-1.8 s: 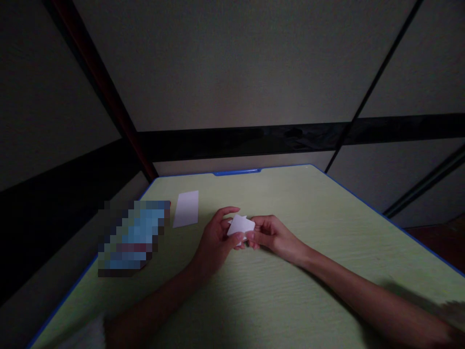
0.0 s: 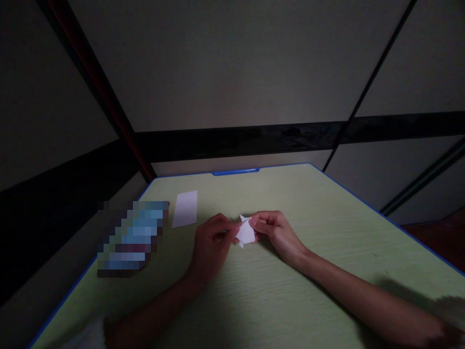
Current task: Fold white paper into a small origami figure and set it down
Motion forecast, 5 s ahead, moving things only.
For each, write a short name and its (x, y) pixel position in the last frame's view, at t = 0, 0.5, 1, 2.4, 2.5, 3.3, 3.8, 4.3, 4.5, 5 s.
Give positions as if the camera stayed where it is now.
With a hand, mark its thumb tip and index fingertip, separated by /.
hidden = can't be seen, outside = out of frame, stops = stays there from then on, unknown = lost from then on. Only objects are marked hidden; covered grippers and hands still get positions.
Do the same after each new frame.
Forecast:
left hand: (239, 229)/(247, 229) (237, 230)/(248, 232) (239, 233)/(249, 238) (243, 229)/(244, 243) (243, 230)/(243, 245) (242, 229)/(243, 242) (244, 231)/(245, 242) (245, 234)/(243, 248) (246, 231)/(241, 246) (243, 227)/(240, 243)
right hand: (247, 220)/(248, 229) (249, 218)/(250, 225) (246, 217)/(249, 230) (243, 226)/(248, 230) (241, 228)/(249, 232) (250, 220)/(248, 230) (252, 217)/(252, 230) (244, 225)/(250, 234) (245, 225)/(249, 237) (245, 219)/(249, 233)

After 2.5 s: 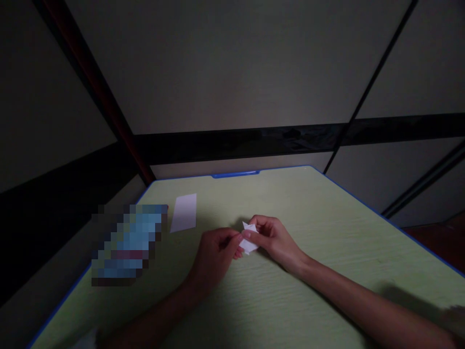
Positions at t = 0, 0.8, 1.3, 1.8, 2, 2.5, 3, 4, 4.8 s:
folded white origami paper: (249, 239) (248, 238) (249, 238) (249, 244) (249, 244) (248, 240) (244, 226) (242, 238) (241, 242)
left hand: (243, 235)/(243, 251) (242, 234)/(243, 248) (244, 236)/(245, 248) (245, 239)/(243, 254) (246, 236)/(241, 251) (243, 232)/(240, 249) (236, 229)/(236, 248) (238, 227)/(242, 230) (237, 226)/(241, 236)
right hand: (241, 234)/(249, 237) (250, 224)/(248, 235) (252, 221)/(252, 235) (244, 230)/(250, 239) (245, 230)/(249, 242) (245, 224)/(249, 238) (241, 239)/(254, 217) (246, 232)/(239, 233) (245, 235)/(236, 239)

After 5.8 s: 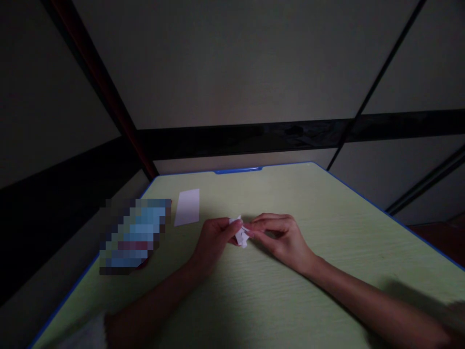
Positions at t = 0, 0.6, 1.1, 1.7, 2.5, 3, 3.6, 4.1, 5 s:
folded white origami paper: (241, 234) (245, 238) (244, 230) (245, 233) (245, 235) (245, 235) (243, 232) (243, 234) (250, 253)
left hand: (244, 222)/(246, 235) (251, 229)/(248, 242) (252, 238)/(252, 232) (254, 241)/(254, 237) (255, 240)/(254, 236) (253, 241)/(254, 235) (253, 241)/(252, 231) (252, 245)/(250, 219) (252, 263)/(255, 217)
right hand: (248, 234)/(241, 233) (250, 236)/(253, 240) (249, 231)/(253, 235) (251, 235)/(252, 240) (248, 237)/(252, 241) (248, 237)/(252, 241) (248, 232)/(258, 241) (244, 237)/(251, 232) (243, 242)/(253, 247)

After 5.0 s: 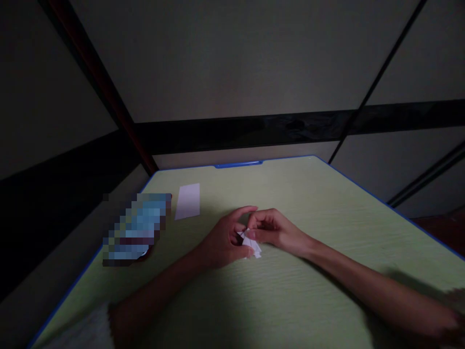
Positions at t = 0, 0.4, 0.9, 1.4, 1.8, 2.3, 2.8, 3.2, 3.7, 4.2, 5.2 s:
folded white origami paper: (251, 244) (251, 243) (249, 237) (249, 236) (248, 236) (244, 227) (243, 226) (243, 225) (245, 228) (247, 232) (250, 240)
left hand: (254, 254)/(256, 210) (254, 255)/(257, 211) (255, 247)/(252, 207) (257, 250)/(253, 207) (256, 247)/(251, 204) (253, 240)/(245, 199) (252, 237)/(242, 198) (251, 235)/(241, 197) (255, 241)/(245, 200) (255, 244)/(248, 202) (257, 253)/(254, 207)
right hand: (244, 234)/(254, 238) (245, 228)/(255, 237) (246, 224)/(250, 228) (247, 232)/(256, 240) (245, 230)/(255, 239) (247, 227)/(256, 236) (253, 226)/(257, 233) (253, 230)/(253, 235) (251, 236)/(255, 238) (250, 229)/(257, 241) (247, 236)/(260, 243)

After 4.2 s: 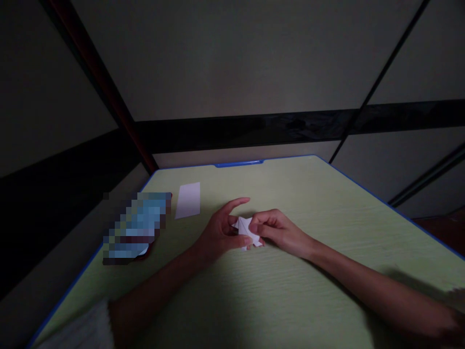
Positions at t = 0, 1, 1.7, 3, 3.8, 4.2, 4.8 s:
folded white origami paper: (247, 231) (250, 239) (253, 245) (250, 215) stops
left hand: (255, 243)/(248, 200) (257, 252)/(254, 206) (258, 255)/(257, 207) (247, 223)/(244, 215) (245, 222)/(251, 219) (246, 224)/(252, 223) (244, 221)/(250, 224)
right hand: (250, 228)/(257, 240) (247, 235)/(260, 242) (247, 230)/(258, 244) (246, 224)/(249, 222) (248, 218)/(252, 221) (254, 210)/(253, 213) (253, 209)/(253, 211)

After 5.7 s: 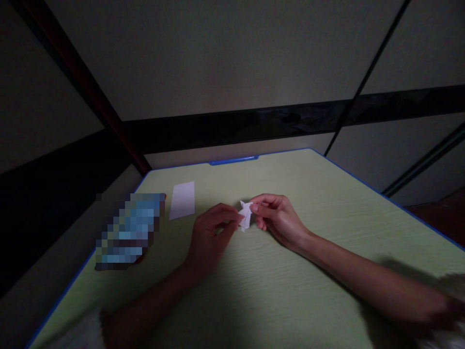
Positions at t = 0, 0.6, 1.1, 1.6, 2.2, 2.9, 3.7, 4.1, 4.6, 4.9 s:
left hand: (239, 220)/(246, 223) (240, 220)/(247, 225) (238, 221)/(245, 224) (240, 221)/(245, 225) (240, 221)/(246, 227) (243, 219)/(244, 227) (236, 209)/(240, 212) (240, 215)/(242, 205) (241, 221)/(248, 207) (239, 219)/(244, 208)
right hand: (249, 208)/(249, 207) (250, 206)/(250, 204) (251, 205)/(248, 204) (251, 205)/(248, 204) (249, 207)/(249, 208) (247, 207)/(247, 208) (246, 215)/(246, 195) (246, 216)/(247, 192) (244, 221)/(248, 193) (244, 220)/(248, 192)

